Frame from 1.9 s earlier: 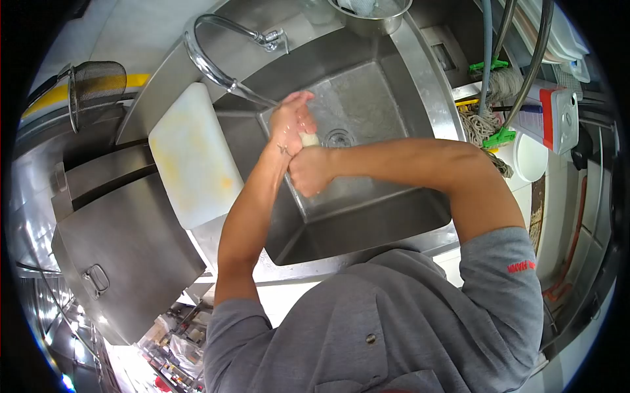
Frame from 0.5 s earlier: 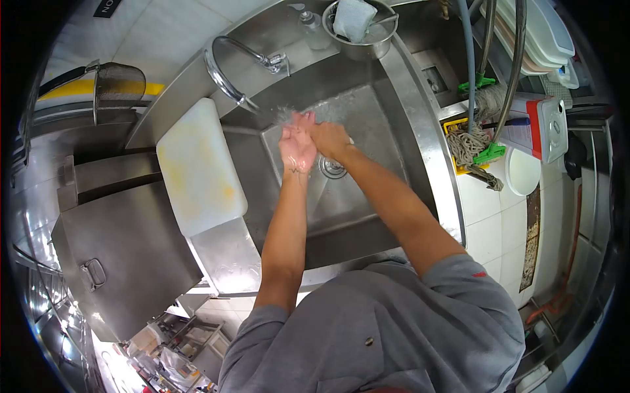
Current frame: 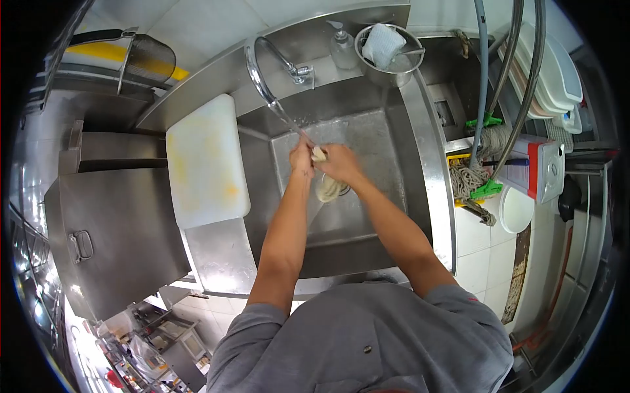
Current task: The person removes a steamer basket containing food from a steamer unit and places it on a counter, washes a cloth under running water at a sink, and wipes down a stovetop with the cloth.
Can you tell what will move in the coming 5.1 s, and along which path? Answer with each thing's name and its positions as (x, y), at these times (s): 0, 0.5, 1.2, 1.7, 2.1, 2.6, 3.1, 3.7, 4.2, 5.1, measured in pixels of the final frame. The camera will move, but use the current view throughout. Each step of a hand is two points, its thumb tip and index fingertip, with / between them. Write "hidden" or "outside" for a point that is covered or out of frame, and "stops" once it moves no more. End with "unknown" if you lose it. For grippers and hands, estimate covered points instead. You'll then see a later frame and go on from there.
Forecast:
pale yellow cleaning cloth: (327, 180) (283, 251) (216, 377) (240, 380) (220, 371) (193, 357) (186, 358) (198, 349) (174, 347) (170, 334)
left hand: (306, 140)/(310, 141) (280, 248)/(288, 243) (216, 386)/(212, 378) (234, 380)/(228, 379) (217, 372)/(215, 375) (201, 364)/(201, 361) (190, 370)/(188, 368) (202, 359)/(201, 358) (180, 360)/(182, 360) (173, 338)/(170, 335)
right hand: (322, 167)/(322, 158) (308, 80)/(315, 86) (211, 274)/(214, 270) (232, 378)/(230, 375) (213, 370)/(210, 370) (181, 353)/(179, 354) (168, 342)/(168, 341) (192, 338)/(191, 338) (166, 334)/(166, 332) (166, 327)/(165, 327)

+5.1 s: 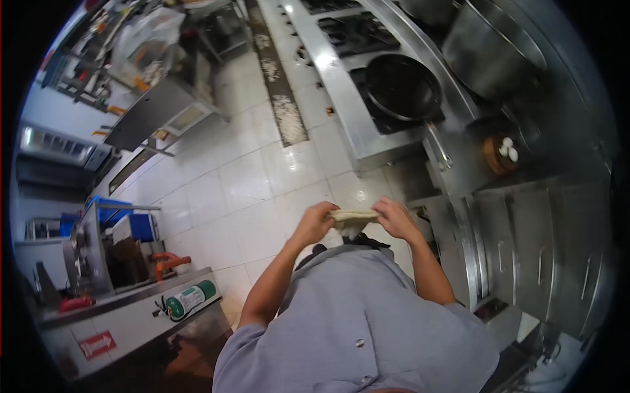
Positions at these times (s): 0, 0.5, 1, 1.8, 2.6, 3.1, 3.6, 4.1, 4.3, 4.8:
pale yellow cleaning cloth: (353, 219) (356, 135) (343, 111) (297, 19) outside outside outside outside outside outside
left hand: (333, 220)/(337, 209) (305, 159)/(301, 153) (237, 200)/(240, 204) (230, 97)/(231, 101) (227, 30)/(228, 32) (222, 53)/(222, 55) (224, 46)/(225, 48) (227, 57)/(228, 60) (227, 54)/(228, 56) (234, 33)/(233, 37)
right hand: (380, 218)/(376, 212) (352, 151)/(363, 130) (336, 118)/(347, 93) (292, 24)/(299, 10) outside outside outside outside outside outside

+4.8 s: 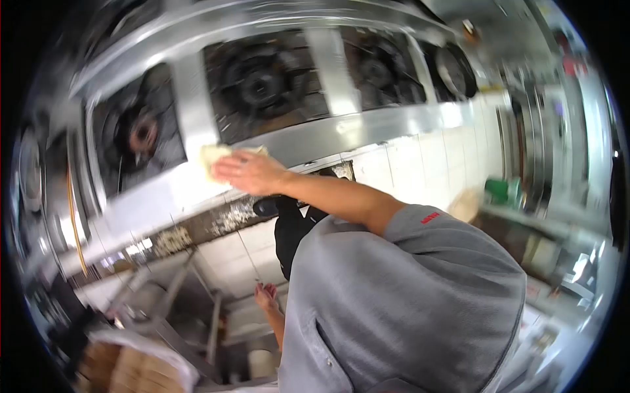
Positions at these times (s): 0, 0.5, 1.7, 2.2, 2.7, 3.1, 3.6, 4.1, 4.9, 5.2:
pale yellow cleaning cloth: (228, 162) (441, 104) (369, 16) (146, 55) (88, 102) (97, 210) (81, 102) (187, 52) (315, 32) (320, 29)
left hand: (257, 282)/(261, 282) (298, 228)/(297, 230) (244, 248)/(250, 251) (240, 274)/(246, 275) (231, 278)/(239, 275) (226, 281)/(234, 278) (226, 276)/(233, 276) (211, 279)/(217, 279) (248, 250)/(247, 253) (273, 264)/(269, 264)
right hand: (235, 184)/(218, 174) (435, 116)/(438, 105) (348, 12)/(348, 13) (113, 78)/(113, 78) (82, 132)/(80, 134) (106, 236)/(104, 237) (75, 48)/(73, 51) (179, 70)/(176, 60) (319, 8)/(314, 5) (321, 44)/(318, 33)

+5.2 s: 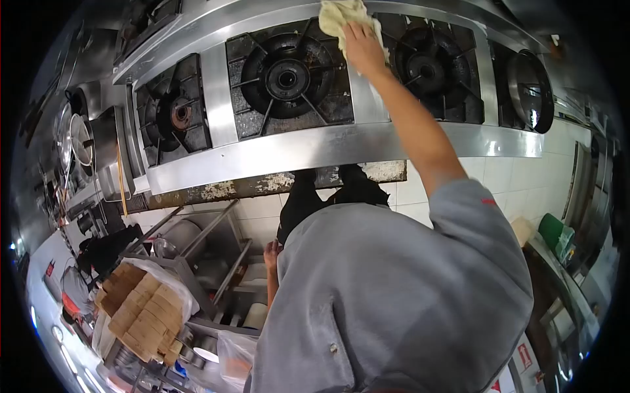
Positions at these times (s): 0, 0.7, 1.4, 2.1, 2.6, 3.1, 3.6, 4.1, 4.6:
pale yellow cleaning cloth: (348, 24) (423, 135) (173, 190) (289, 173) (270, 178) (251, 183) (353, 156) (454, 142) (507, 154)
left hand: (278, 243)/(277, 242) (239, 231)/(245, 232) (304, 274)/(308, 273) (295, 278)/(297, 273) (387, 264)/(388, 257) (410, 256)/(408, 251) (441, 261)/(441, 256) (487, 267)/(490, 264) (494, 259)/(496, 256)
right hand: (349, 43)/(346, 29) (403, 148)/(414, 138) (182, 194)/(178, 191) (301, 186)/(301, 180) (194, 188)/(190, 186) (262, 177)/(261, 173) (360, 152)/(358, 151) (464, 148)/(461, 142) (517, 159)/(516, 153)

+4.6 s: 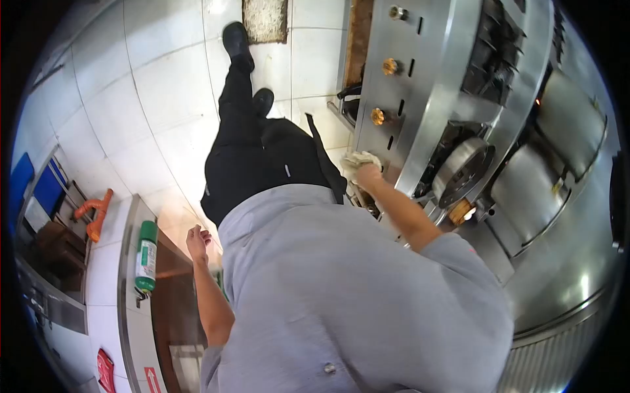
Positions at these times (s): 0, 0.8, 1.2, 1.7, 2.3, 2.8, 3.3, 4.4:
pale yellow cleaning cloth: (359, 164) outside outside hidden (512, 116) (510, 131) (514, 118) hidden
left hand: (197, 226)/(202, 228) (176, 178)/(181, 182) outside unknown
right hand: (361, 180)/(363, 177) outside outside unknown

